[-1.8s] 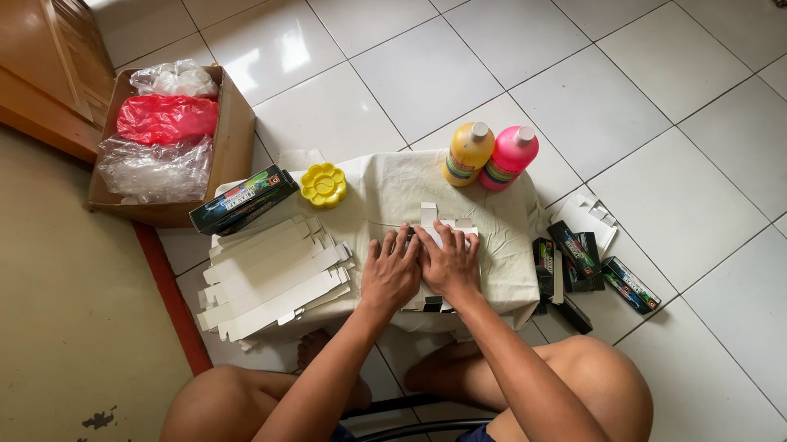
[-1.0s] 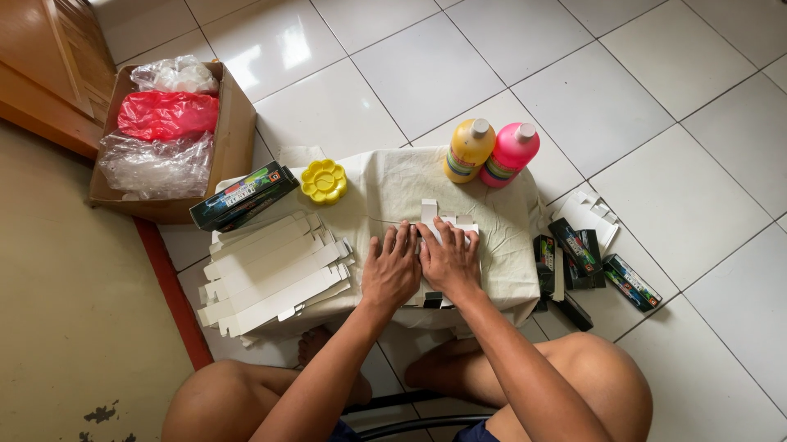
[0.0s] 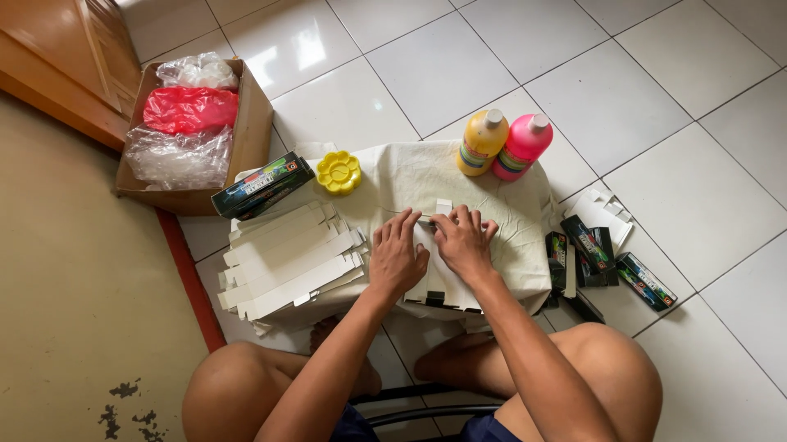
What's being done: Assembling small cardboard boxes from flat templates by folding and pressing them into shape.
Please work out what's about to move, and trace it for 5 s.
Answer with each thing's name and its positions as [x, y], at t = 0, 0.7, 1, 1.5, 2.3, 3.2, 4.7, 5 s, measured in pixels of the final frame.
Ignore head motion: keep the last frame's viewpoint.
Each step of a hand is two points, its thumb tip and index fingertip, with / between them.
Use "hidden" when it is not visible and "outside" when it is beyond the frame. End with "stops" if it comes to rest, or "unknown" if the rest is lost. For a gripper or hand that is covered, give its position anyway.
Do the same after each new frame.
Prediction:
black and white cardboard box template: [444, 257] [446, 256] [442, 266] [442, 271] [441, 275] [444, 277] [429, 222] [429, 229]
left hand: [419, 252]/[418, 212] [426, 236]/[421, 227] [427, 236]/[424, 225] [428, 231]/[428, 229] [430, 234]/[427, 236] [438, 241]/[432, 235] [418, 248]/[425, 245] [418, 266]/[424, 262]
right hand: [437, 231]/[434, 222] [440, 220]/[443, 213] [440, 229]/[439, 224] [439, 234]/[441, 236] [439, 239]/[443, 239] [442, 243]/[449, 243] [476, 241]/[467, 233] [477, 260]/[463, 227]

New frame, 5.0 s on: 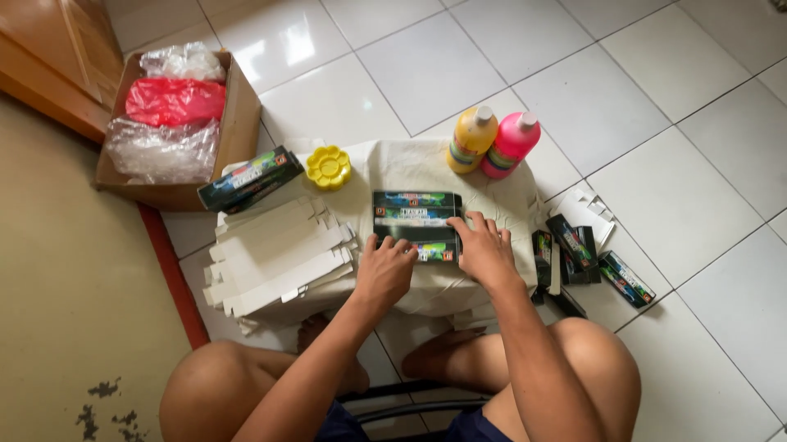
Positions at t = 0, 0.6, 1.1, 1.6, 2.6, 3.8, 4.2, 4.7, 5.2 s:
black and white cardboard box template: [417, 226] [418, 232] [432, 230] [433, 215] [431, 226] [430, 225] [429, 218] stops
left hand: [406, 263]/[412, 258] [412, 271]/[418, 261] [420, 266]/[423, 258] [400, 236]/[411, 220] [391, 248]/[404, 240] [391, 210]/[398, 189] [415, 249]/[415, 238] [404, 233]/[417, 222] [412, 242]/[418, 225]
right hand: [464, 256]/[451, 224] [453, 262]/[449, 249] [447, 282]/[444, 253] [455, 248]/[442, 242] [464, 255]/[449, 236] [447, 265]/[445, 244] [448, 251]/[443, 246] [464, 240]/[456, 234] [462, 236]/[449, 230]

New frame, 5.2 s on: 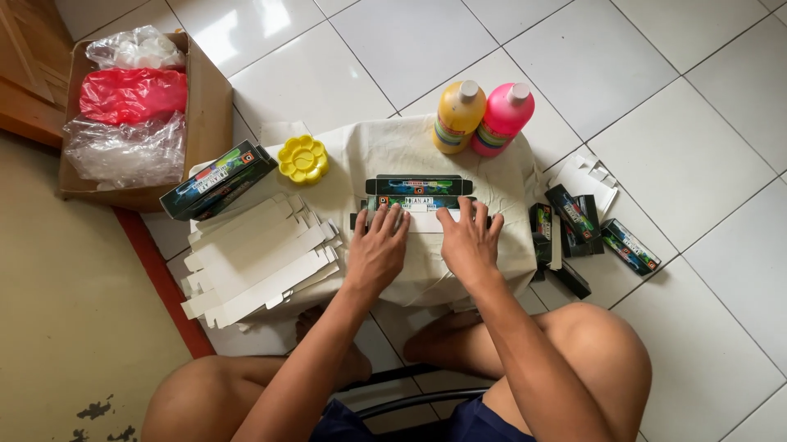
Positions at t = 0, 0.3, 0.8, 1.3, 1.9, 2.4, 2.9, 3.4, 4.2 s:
left hand: [401, 237]/[407, 218] [410, 245]/[420, 228] [421, 248]/[421, 224] [416, 247]/[415, 226] [410, 248]/[418, 228] [411, 248]/[416, 229] [411, 244]/[410, 227] [410, 246]/[406, 227] [393, 235]/[393, 224]
right hand: [455, 226]/[442, 220] [440, 253]/[431, 229] [432, 264]/[430, 225] [449, 251]/[444, 226] [436, 256]/[437, 223] [435, 245]/[434, 228] [443, 241]/[441, 228] [449, 220]/[454, 215] [460, 240]/[448, 227]

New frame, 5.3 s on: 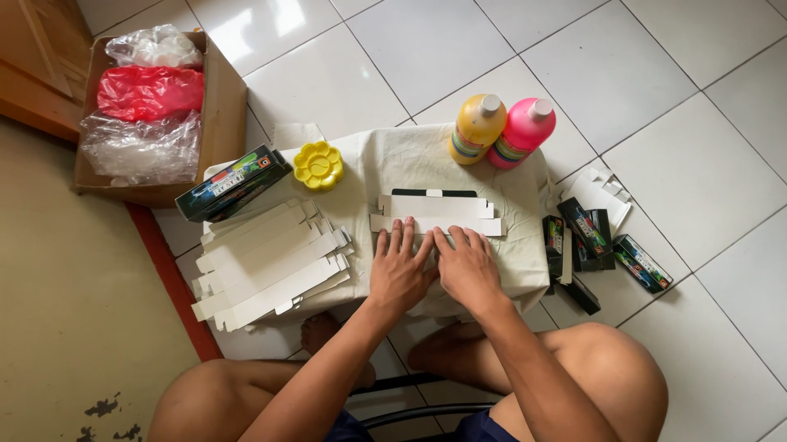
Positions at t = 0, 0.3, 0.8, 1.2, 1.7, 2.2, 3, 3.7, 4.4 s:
left hand: [443, 270]/[431, 235] [443, 271]/[432, 234] [438, 268]/[431, 234] [436, 270]/[431, 236] [429, 268]/[422, 234] [402, 255]/[402, 224] [433, 264]/[445, 225] [437, 266]/[433, 232] [424, 254]/[423, 235]
right hand: [442, 258]/[436, 234] [457, 259]/[450, 241] [447, 250]/[443, 241] [475, 238]/[474, 237] [449, 245]/[459, 201] [467, 251]/[453, 234] [462, 234]/[461, 193] [443, 273]/[439, 235] [455, 264]/[458, 233]

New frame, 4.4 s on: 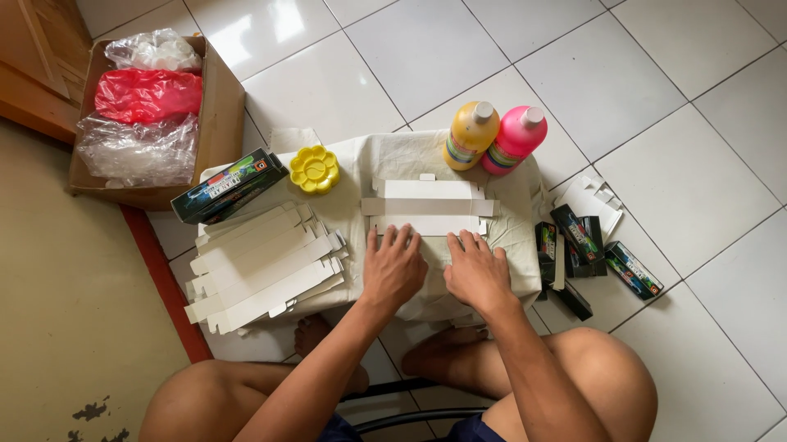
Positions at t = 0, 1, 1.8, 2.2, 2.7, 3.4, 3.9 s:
black and white cardboard box template: [428, 207] [421, 219] [421, 215] [421, 217] [421, 218] [422, 230] [450, 213]
left hand: [418, 258]/[417, 239] [402, 228]/[402, 229] [411, 250]/[410, 222] [415, 254]/[410, 223] [417, 257]/[407, 218] [397, 250]/[404, 228] [420, 250]/[424, 260]
right hand: [449, 268]/[452, 237] [458, 243]/[453, 222] [425, 258]/[415, 231] [427, 242]/[451, 217] [428, 254]/[436, 221] [455, 247]/[448, 211] [493, 209]/[511, 176]

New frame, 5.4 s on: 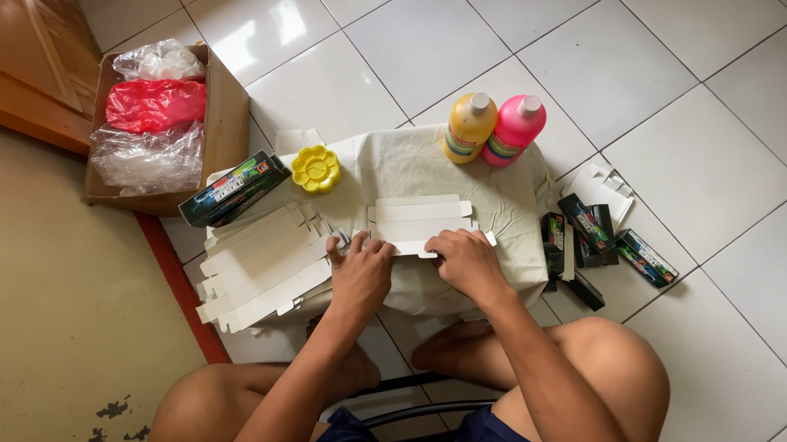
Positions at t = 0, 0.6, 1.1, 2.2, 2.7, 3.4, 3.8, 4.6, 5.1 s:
black and white cardboard box template: [418, 226] [419, 226] [419, 227] [428, 227] [433, 216] [430, 219] [429, 218] [424, 223] [424, 209]
left hand: [390, 254]/[390, 254] [382, 252]/[394, 238] [408, 282]/[426, 252] [400, 255]/[403, 228] [391, 229]/[388, 192] [428, 269]/[429, 238] [427, 272]/[429, 239] [424, 294]/[428, 241] [424, 292]/[427, 238]
right hand: [446, 255]/[430, 254] [435, 248]/[433, 237] [432, 247]/[430, 227] [474, 256]/[455, 242] [462, 231]/[463, 215] [468, 244]/[469, 208] [450, 249]/[469, 207] [451, 248]/[454, 206] [453, 234]/[454, 203]

